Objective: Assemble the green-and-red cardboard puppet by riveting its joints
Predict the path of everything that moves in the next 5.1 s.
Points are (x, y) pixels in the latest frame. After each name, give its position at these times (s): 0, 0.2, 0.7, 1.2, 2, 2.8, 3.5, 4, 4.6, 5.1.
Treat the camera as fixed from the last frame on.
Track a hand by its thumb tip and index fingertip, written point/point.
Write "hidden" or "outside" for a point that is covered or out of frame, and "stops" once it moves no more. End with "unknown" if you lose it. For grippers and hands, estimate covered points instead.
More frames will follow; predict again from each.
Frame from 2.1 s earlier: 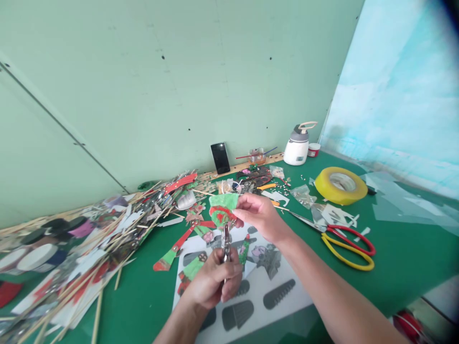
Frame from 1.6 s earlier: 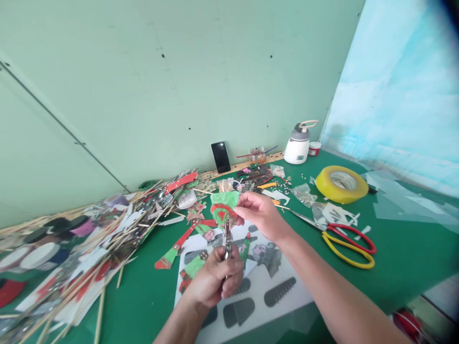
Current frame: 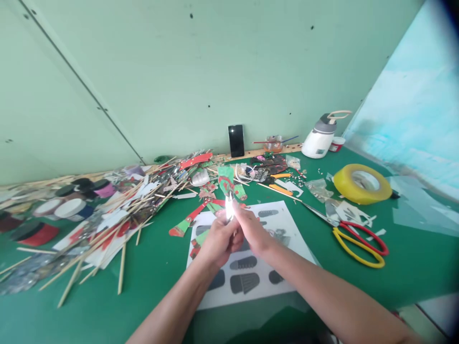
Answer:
green-and-red puppet torso piece: (227, 182) (223, 182) (226, 181) (215, 192) (210, 196) (240, 186) (253, 189) (237, 204) (248, 188) (251, 187)
metal hole punch pliers: (229, 208) (229, 206) (231, 207) (227, 217) (219, 216) (238, 218) (229, 210) (214, 205) (227, 212) (240, 222)
left hand: (243, 215)/(237, 229) (225, 206)/(236, 226) (216, 206)/(237, 230) unknown
right hand: (231, 206)/(221, 224) (226, 210)/(225, 225) (224, 212)/(227, 229) (219, 221)/(223, 233) (209, 216)/(211, 224) (239, 185)/(234, 190) (253, 192)/(254, 193) (241, 203)/(238, 208) (252, 187)/(254, 188) (257, 183)/(258, 185)

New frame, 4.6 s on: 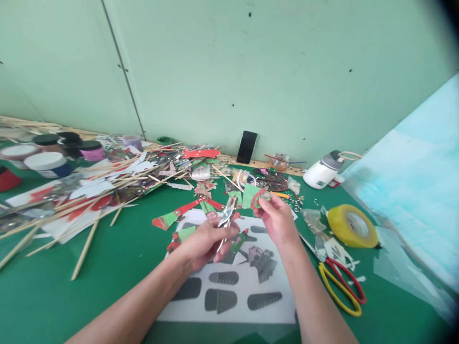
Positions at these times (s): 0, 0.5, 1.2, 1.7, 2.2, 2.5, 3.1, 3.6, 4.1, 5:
metal hole punch pliers: (227, 218) (238, 232) (240, 235) (239, 231) stops
left hand: (238, 229)/(237, 231) (244, 245)/(244, 248) (247, 249)/(249, 249) (248, 249)/(248, 250) (246, 246)/(243, 249) (247, 246)/(239, 253) (244, 248)/(236, 254) (245, 254)/(233, 261) (242, 255)/(234, 256) (250, 251)/(234, 257)

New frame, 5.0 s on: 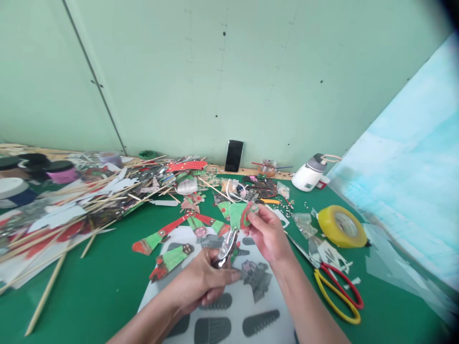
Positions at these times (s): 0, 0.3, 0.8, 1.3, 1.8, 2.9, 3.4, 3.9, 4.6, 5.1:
green-and-red puppet torso piece: (240, 216) (240, 216) (240, 216) (240, 216) (240, 215) (240, 215) (234, 210) (222, 204) (214, 213) (208, 219)
metal hole punch pliers: (226, 250) (227, 250) (226, 250) (226, 250) (227, 249) (227, 249) (222, 243) (216, 235) (211, 249) (207, 250)
left hand: (241, 273)/(224, 281) (239, 274)/(223, 280) (237, 274)/(223, 279) (238, 274)/(223, 280) (237, 275)/(223, 278) (237, 274)/(224, 279) (236, 262)/(221, 273) (215, 235)/(217, 272) unknown
right hand: (249, 214)/(250, 218) (250, 214)/(250, 217) (250, 213)/(251, 217) (250, 214)/(251, 219) (250, 214)/(251, 218) (248, 215)/(249, 217) (258, 205)/(244, 217) (224, 237)/(201, 259) (201, 258)/(197, 269) (196, 255)/(197, 268)

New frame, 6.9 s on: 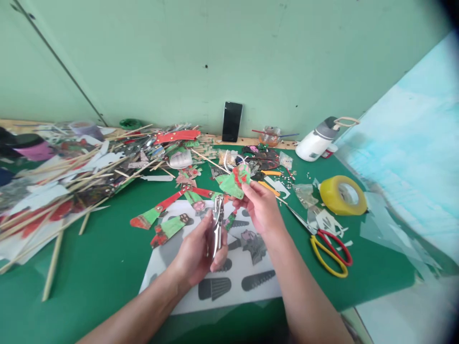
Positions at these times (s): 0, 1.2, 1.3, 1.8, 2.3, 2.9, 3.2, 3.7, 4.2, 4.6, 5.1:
green-and-red puppet torso piece: (236, 183) (251, 185) (251, 185) (249, 188) (250, 190) (243, 196) stops
metal hole punch pliers: (217, 225) (225, 243) (225, 243) (231, 246) (232, 246) (231, 248) (230, 247) (230, 240) (230, 237) stops
left hand: (212, 214)/(226, 242) (223, 227)/(236, 258) (225, 228)/(237, 259) (230, 235)/(241, 264) (232, 238)/(241, 266) (232, 237)/(241, 266) (231, 239)/(239, 268) (245, 266)/(232, 268) (241, 261)/(231, 264) (242, 258)/(230, 264) (246, 257)/(232, 263)
right hand: (243, 184)/(243, 192) (260, 184)/(254, 175) (261, 184)/(255, 174) (260, 184)/(255, 174) (259, 186)/(253, 176) (250, 191)/(245, 183) stops

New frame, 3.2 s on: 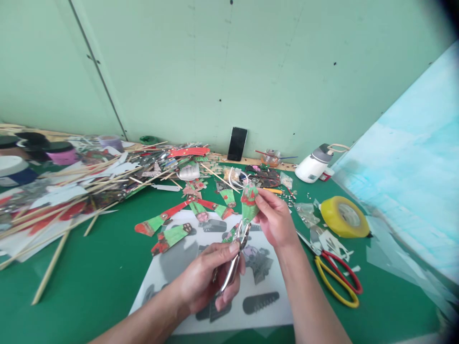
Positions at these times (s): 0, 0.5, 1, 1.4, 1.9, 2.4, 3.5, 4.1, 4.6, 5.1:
green-and-red puppet torso piece: (250, 202) (249, 204) (248, 202) (248, 202) (249, 201) (247, 201) (222, 184) (224, 201) (207, 200) (204, 191)
metal hole punch pliers: (235, 252) (235, 245) (235, 244) (235, 243) (235, 241) (234, 240) (214, 221) (221, 237) (209, 232) (205, 223)
left hand: (236, 244)/(243, 275) (250, 272)/(236, 276) (245, 269)/(235, 272) (247, 266)/(234, 272) (250, 264)/(235, 272) (248, 261)/(234, 270) (205, 214)/(215, 244) (210, 245)/(218, 248) (203, 249)/(206, 250) (205, 239)/(208, 242)
right hand: (256, 197)/(252, 190) (256, 197)/(250, 190) (256, 197)/(251, 190) (256, 197)/(250, 190) (256, 197)/(252, 190) (256, 197)/(251, 190) (215, 222)/(202, 231) (200, 239)/(200, 253) (187, 230)/(197, 246) (186, 222)/(194, 238)

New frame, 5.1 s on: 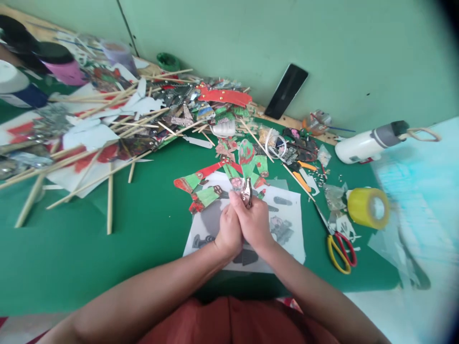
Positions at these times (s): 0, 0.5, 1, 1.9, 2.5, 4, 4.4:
green-and-red puppet torso piece: (247, 160) (275, 168) (299, 175) (277, 185) (272, 191) (273, 189) (274, 187)
metal hole punch pliers: (246, 194) (262, 211) (266, 209) (242, 167) (241, 175) (241, 181) (183, 154)
left hand: (242, 206)/(247, 211) (259, 205)/(269, 231) (261, 197)/(276, 223) (255, 174)/(248, 181) (256, 187)/(250, 185) (257, 192)/(252, 187) (213, 160)/(199, 156)
right hand: (231, 193)/(235, 207) (291, 170)/(270, 169) (309, 178)/(305, 185) (285, 191)/(286, 185) (285, 194)/(282, 190) (286, 197)/(283, 193) (284, 191)/(285, 183)

